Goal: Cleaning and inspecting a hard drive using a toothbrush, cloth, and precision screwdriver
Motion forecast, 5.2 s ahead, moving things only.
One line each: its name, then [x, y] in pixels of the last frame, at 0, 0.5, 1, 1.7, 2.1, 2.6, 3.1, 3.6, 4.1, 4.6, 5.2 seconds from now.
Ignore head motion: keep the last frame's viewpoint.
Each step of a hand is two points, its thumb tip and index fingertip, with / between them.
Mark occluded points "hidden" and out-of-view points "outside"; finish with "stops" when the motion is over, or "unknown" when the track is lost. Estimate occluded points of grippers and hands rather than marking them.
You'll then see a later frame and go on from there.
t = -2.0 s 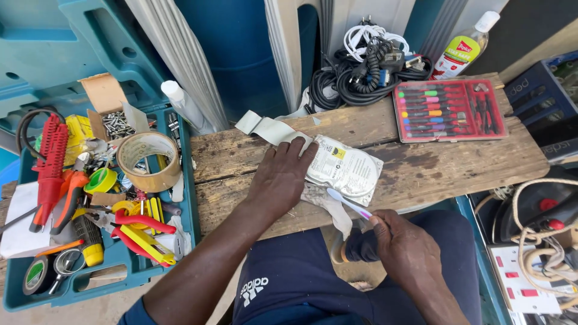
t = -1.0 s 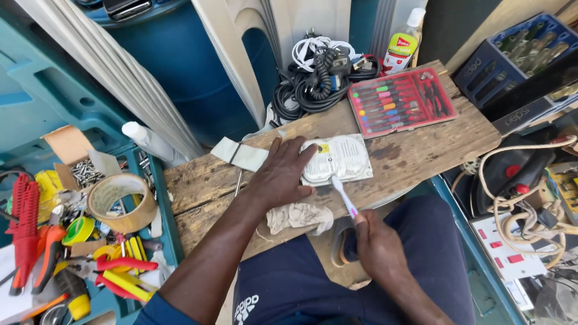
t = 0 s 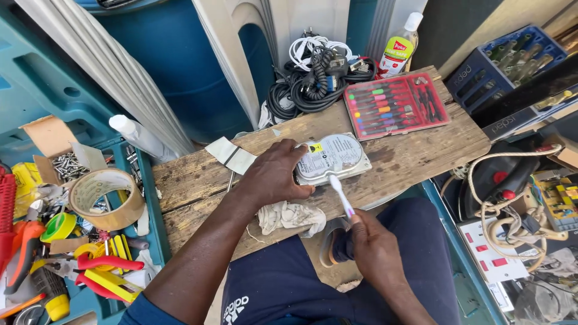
white and purple toothbrush: [345, 202] [337, 204] [347, 199] [344, 200] [357, 199] [362, 205] [355, 209] [358, 197] [367, 206] [359, 207] [340, 223]
left hand: [312, 191]/[305, 147] [313, 190]/[306, 146] [313, 188]/[306, 145] [312, 188]/[304, 144] [311, 185]/[304, 143] [312, 187]/[305, 144] [312, 193]/[306, 147] [313, 198]/[306, 152] [305, 200]/[302, 151] stops
right hand: [355, 218]/[348, 213] [344, 219]/[334, 222] [355, 215]/[347, 213] [351, 217]/[344, 216] [362, 212]/[352, 210] [364, 204]/[355, 210] [358, 210]/[344, 209] [363, 192]/[348, 191] [365, 196]/[358, 215] [364, 206]/[346, 214] [346, 219]/[329, 221]

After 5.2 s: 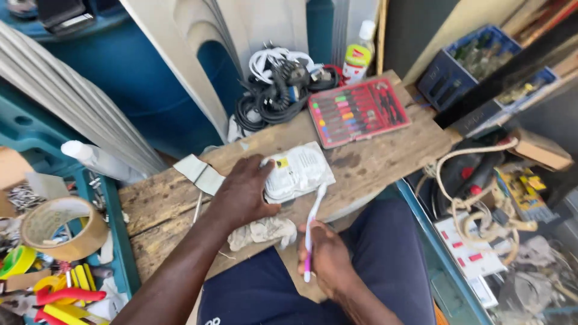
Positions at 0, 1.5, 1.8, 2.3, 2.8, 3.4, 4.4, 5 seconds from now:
silver hard drive with ribbon cable: [296, 172] [297, 170] [298, 171] [297, 171] [297, 170] [296, 170] [280, 199] [270, 218]
white and purple toothbrush: [310, 231] [312, 183] [291, 197] [293, 189] [302, 187] [338, 167] [321, 167] [286, 173]
dirty white cloth: [262, 233] [274, 224] [272, 228] [273, 225] [275, 224] [303, 213] [324, 223] [319, 223]
left hand: [278, 210]/[272, 164] [277, 209]/[271, 163] [279, 209]/[270, 164] [277, 209]/[271, 164] [278, 210]/[273, 163] [278, 209]/[273, 160] [284, 217]/[256, 176] [286, 250]/[256, 184]
right hand: [316, 227]/[299, 230] [297, 194]/[309, 197] [280, 206]/[294, 195] [293, 200]/[294, 193] [301, 198]/[303, 194] [331, 181]/[334, 181] [313, 179]/[317, 178] [288, 192]/[281, 184]

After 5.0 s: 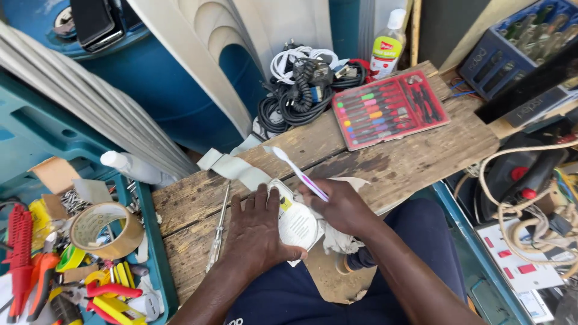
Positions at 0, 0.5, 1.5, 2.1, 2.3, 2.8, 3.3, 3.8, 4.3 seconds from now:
silver hard drive with ribbon cable: [291, 222] [289, 225] [288, 222] [292, 222] [291, 216] [286, 210] stops
white and purple toothbrush: [305, 179] [296, 181] [287, 165] [302, 177] [318, 151] [340, 163] [335, 171] [338, 166] [338, 166]
dirty white cloth: [340, 230] [333, 228] [329, 230] [335, 224] [335, 214] [334, 206] [343, 220] [344, 200] [343, 197]
left hand: [306, 256]/[275, 189] [303, 262]/[277, 194] [303, 261]/[277, 193] [305, 260]/[276, 191] [300, 261]/[285, 187] [313, 257]/[314, 231] [342, 199]/[340, 198] [316, 193]/[319, 179] [353, 139]/[342, 125]
right hand: [308, 198]/[301, 189] [301, 202]/[302, 205] [288, 180]/[294, 189] [311, 195]/[319, 200] [314, 167]/[320, 162] [343, 177]/[344, 162] [360, 180]/[357, 174] [379, 172]/[380, 159] [425, 123]/[438, 114]

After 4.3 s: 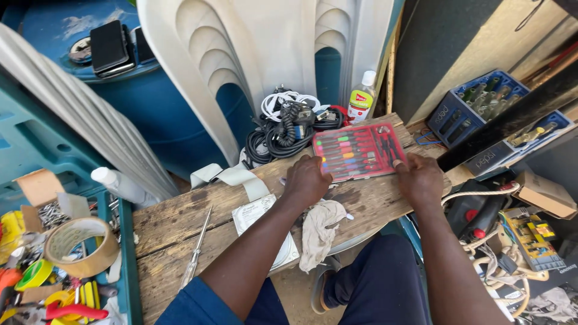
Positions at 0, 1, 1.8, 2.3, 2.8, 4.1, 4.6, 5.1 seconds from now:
red screwdriver case with clear lid: [359, 152] [375, 181] [365, 188] [362, 189] [356, 188] stops
left hand: [330, 174]/[321, 161] [328, 163]/[331, 147] [308, 179]/[317, 158] [245, 221]/[252, 206] [237, 259]/[239, 237] [255, 283]/[246, 246] stops
right hand: [393, 165]/[404, 158] [384, 226]/[427, 195] [444, 168]/[455, 172] [441, 170]/[464, 177] [318, 243]/[317, 236] [350, 227]/[345, 223] [391, 200]/[388, 197] [404, 193]/[393, 192]

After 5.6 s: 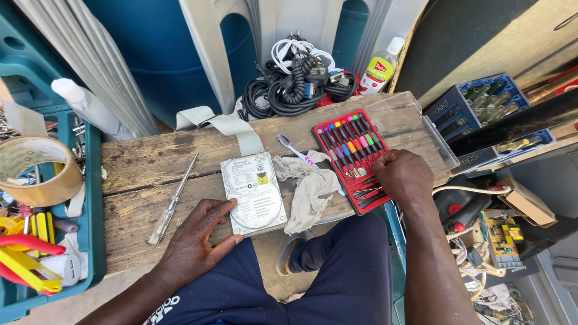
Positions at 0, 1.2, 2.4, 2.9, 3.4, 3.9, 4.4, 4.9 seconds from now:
silver hard drive with ribbon cable: [254, 193] [247, 184] [243, 174] stops
pink and black precision screwdriver: [363, 142] [284, 208] [274, 192] [277, 191] [279, 189] [278, 190] [277, 192] [272, 193]
left hand: [239, 239]/[236, 202] [285, 237]/[281, 207] [259, 217]/[267, 192] [260, 217]/[267, 192] [260, 217]/[267, 192] [260, 217]/[266, 192] [259, 216]/[265, 194] [273, 205]/[266, 200]
right hand: [377, 163]/[377, 170] [281, 200]/[278, 178] [264, 184]/[268, 171] [266, 180]/[272, 168] [258, 191]/[265, 181] [258, 193]/[263, 186] [260, 194]/[261, 193] [252, 202]/[255, 194]

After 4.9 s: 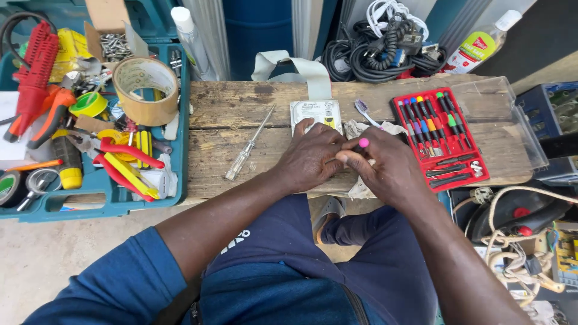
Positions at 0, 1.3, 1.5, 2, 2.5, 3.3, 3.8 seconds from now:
pink and black precision screwdriver: [356, 151] [358, 151] [364, 149] [359, 146] [367, 146] [352, 140] [368, 148]
left hand: [353, 164]/[342, 159] [352, 160]/[351, 155] [352, 163]/[348, 155] [352, 159]/[354, 152] [360, 164]/[350, 150] [355, 159]/[344, 149] [339, 167]/[345, 159]
right hand: [341, 154]/[344, 148] [368, 127]/[378, 116] [346, 149]/[365, 138] [357, 148]/[357, 123] [357, 147]/[371, 123] [348, 146]/[361, 141] [373, 146]/[368, 135]

